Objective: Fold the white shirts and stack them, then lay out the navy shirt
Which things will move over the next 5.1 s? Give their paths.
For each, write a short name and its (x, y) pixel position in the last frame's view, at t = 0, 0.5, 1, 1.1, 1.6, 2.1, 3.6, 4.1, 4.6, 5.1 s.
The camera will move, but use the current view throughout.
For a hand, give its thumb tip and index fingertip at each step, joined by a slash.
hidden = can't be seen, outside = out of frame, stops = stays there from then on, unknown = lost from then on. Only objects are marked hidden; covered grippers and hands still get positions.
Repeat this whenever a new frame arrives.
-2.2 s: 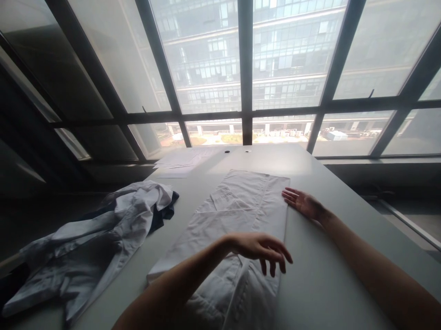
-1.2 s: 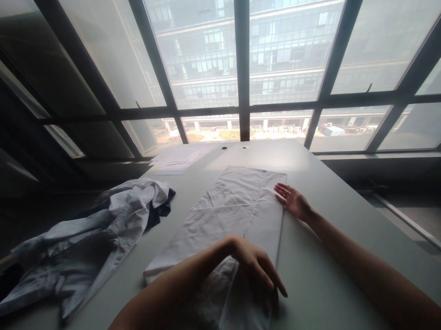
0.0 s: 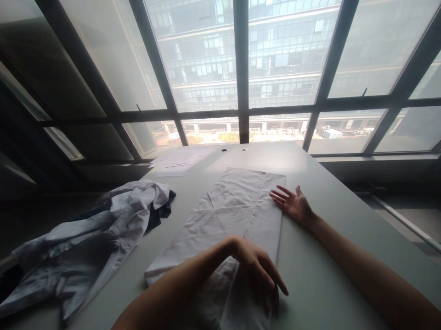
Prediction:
white shirt: (233, 224) (232, 223) (232, 224) (232, 225) (234, 229) (235, 228) (232, 223) (228, 216) stops
left hand: (269, 294)/(286, 302) (262, 230)/(270, 223) unknown
right hand: (297, 185)/(278, 186) (291, 186)/(273, 188) (284, 185)/(265, 197) (280, 188)/(261, 204) (306, 181)/(294, 179) (284, 196)/(270, 203) (291, 187)/(277, 192) (258, 263)/(259, 282) (249, 269)/(236, 285) (245, 234)/(243, 241)

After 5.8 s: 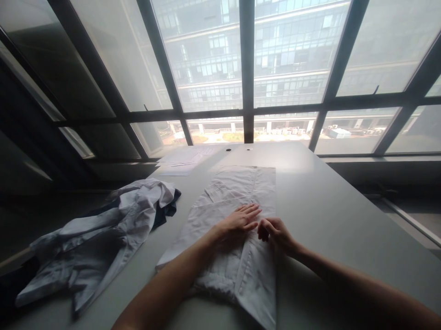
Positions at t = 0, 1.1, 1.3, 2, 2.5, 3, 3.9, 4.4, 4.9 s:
white shirt: (232, 216) (231, 217) (231, 217) (231, 218) (231, 218) (231, 219) (229, 224) (254, 221) (261, 218)
left hand: (257, 225)/(263, 212) (254, 220)/(259, 208) (255, 220)/(258, 206) (255, 220)/(258, 208) (255, 220)/(259, 207) (255, 220)/(258, 207) (202, 224)/(210, 213) (236, 231)/(237, 216) (228, 192)/(230, 186)
right hand: (259, 219)/(259, 237) (263, 217)/(261, 201) (263, 217)/(261, 203) unknown

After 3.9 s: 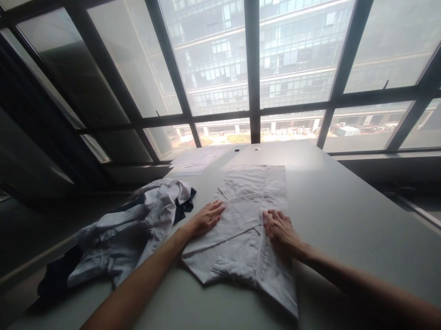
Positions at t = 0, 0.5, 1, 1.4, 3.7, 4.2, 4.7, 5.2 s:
white shirt: (245, 218) (268, 215) (274, 213) (284, 216) (291, 208) (293, 208) (295, 205) (288, 209)
left hand: (219, 218)/(226, 208) (252, 225)/(251, 211) (242, 188)/(243, 183) (239, 202)/(242, 196) (232, 191)/(231, 191) (233, 191)/(231, 191) (264, 206)/(271, 198) (261, 216)/(259, 201)
right hand: (267, 222)/(262, 212) (294, 207)/(289, 206) (287, 228)/(288, 212) (313, 227)/(302, 210) unknown

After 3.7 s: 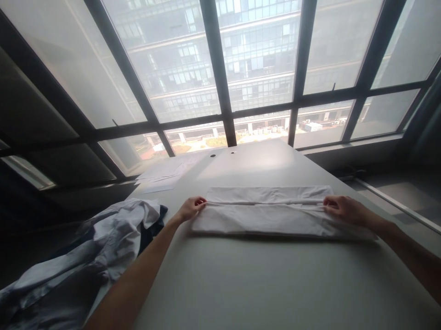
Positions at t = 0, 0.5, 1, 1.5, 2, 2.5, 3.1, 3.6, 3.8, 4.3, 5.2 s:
white shirt: (269, 210) (270, 211) (271, 208) (266, 212) (262, 213) (261, 214) (265, 213) (262, 215) (262, 215) (262, 215) (261, 224)
left hand: (207, 203)/(206, 203) (209, 203)/(207, 203) (241, 214)/(248, 205) (240, 225)/(237, 209) (261, 221)/(260, 206) (261, 221)/(260, 207) (249, 215)/(248, 202) (211, 223)/(210, 209) (211, 222)/(211, 211) (209, 222)/(210, 212) (229, 227)/(227, 225)

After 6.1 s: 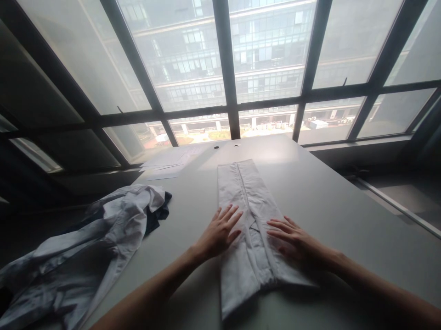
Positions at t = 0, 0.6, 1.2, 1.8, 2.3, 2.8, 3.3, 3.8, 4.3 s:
left hand: (239, 230)/(244, 212) (246, 244)/(249, 218) (246, 234)/(248, 213) (242, 195)/(239, 185) (245, 197)/(242, 187) stops
right hand: (279, 250)/(265, 235) (276, 255)/(261, 236) (255, 228)/(250, 206) (250, 194)/(250, 182) (249, 198)/(248, 187) (253, 196)/(254, 186) (254, 193)/(253, 183) (251, 198)/(250, 186) (251, 199)/(249, 185)

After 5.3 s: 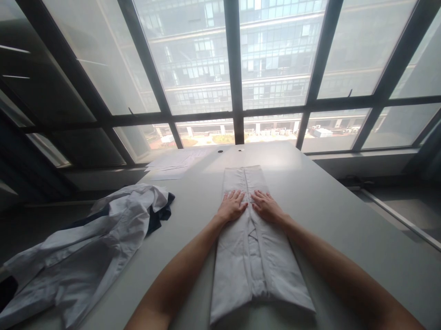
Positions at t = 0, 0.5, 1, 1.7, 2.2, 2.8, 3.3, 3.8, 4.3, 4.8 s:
white shirt: (250, 222) (251, 221) (251, 221) (251, 223) (250, 225) (251, 223) (251, 219) (247, 203) stops
right hand: (253, 205)/(251, 195) (252, 205)/(250, 196) (253, 205)/(251, 194) (296, 252)/(291, 254) (311, 279)/(298, 280) (311, 292)/(302, 298) (304, 246)/(300, 248) unknown

